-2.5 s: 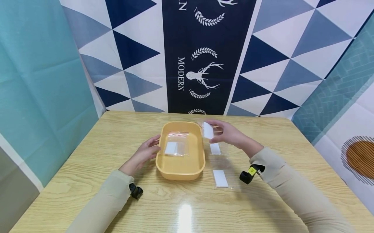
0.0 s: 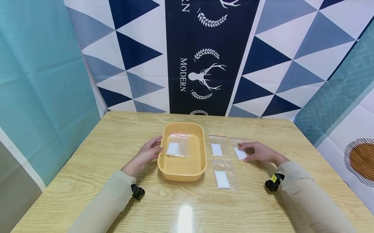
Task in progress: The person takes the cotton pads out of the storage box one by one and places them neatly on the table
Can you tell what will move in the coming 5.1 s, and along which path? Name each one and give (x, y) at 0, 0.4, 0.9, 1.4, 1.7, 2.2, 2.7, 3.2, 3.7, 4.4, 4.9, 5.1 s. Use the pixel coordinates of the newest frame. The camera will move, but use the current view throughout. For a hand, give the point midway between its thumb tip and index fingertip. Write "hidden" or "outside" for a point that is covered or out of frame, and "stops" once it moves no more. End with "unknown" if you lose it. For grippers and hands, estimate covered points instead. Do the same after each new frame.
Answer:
right hand: (246, 155) (246, 154) (244, 153) (244, 144) (242, 138) (234, 130) (225, 125) (215, 121) (206, 119) (197, 116) (190, 118) (185, 121)

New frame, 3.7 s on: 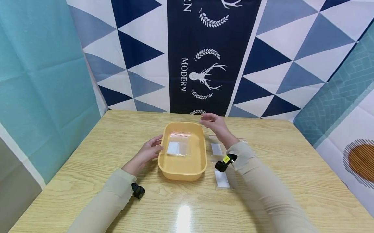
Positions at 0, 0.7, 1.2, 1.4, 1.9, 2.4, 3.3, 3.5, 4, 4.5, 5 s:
white cotton pad in clear zip bag: (175, 148) (175, 148) (175, 148) (175, 148) (175, 148) (175, 148) (175, 143) (174, 140) (176, 134) (178, 130) (186, 132)
right hand: (207, 118) (198, 116) (190, 118) (186, 121) (179, 133) (179, 142) (182, 144) (183, 141) (183, 135) (186, 130) (193, 132)

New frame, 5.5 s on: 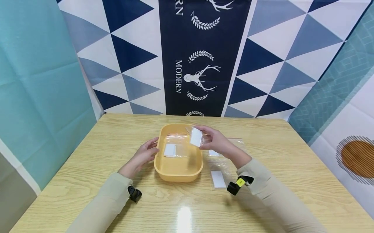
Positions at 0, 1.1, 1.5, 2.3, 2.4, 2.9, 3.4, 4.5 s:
white cotton pad in clear zip bag: (196, 137) (232, 159) (242, 165) (244, 180) stops
right hand: (202, 138) (238, 159) (248, 164) (250, 179) (250, 181) (250, 174) (244, 156) (222, 136)

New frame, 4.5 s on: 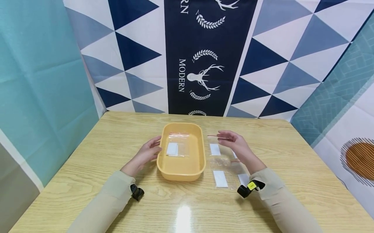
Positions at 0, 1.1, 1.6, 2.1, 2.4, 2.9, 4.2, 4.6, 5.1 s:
right hand: (225, 136) (205, 123) (197, 117) (188, 121) (183, 127) (180, 137) (181, 150) (182, 146) (180, 140)

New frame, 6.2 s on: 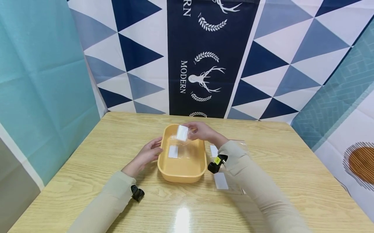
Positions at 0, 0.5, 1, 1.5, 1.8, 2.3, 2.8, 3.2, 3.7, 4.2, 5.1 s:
white cotton pad in clear zip bag: (182, 133) (192, 135) (205, 137) (222, 145) (232, 148) (250, 150) (260, 152) stops
right hand: (192, 132) (202, 134) (214, 136) (231, 144) (242, 146) (259, 147) (269, 149) (270, 149) (272, 152) (269, 148) (250, 139)

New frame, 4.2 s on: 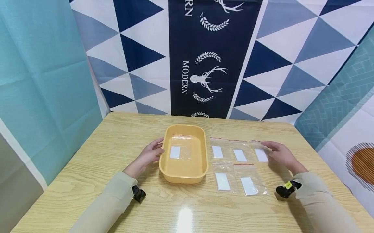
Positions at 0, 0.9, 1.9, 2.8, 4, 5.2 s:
right hand: (272, 149) (252, 140) (226, 129) (202, 119) (181, 142) (184, 145)

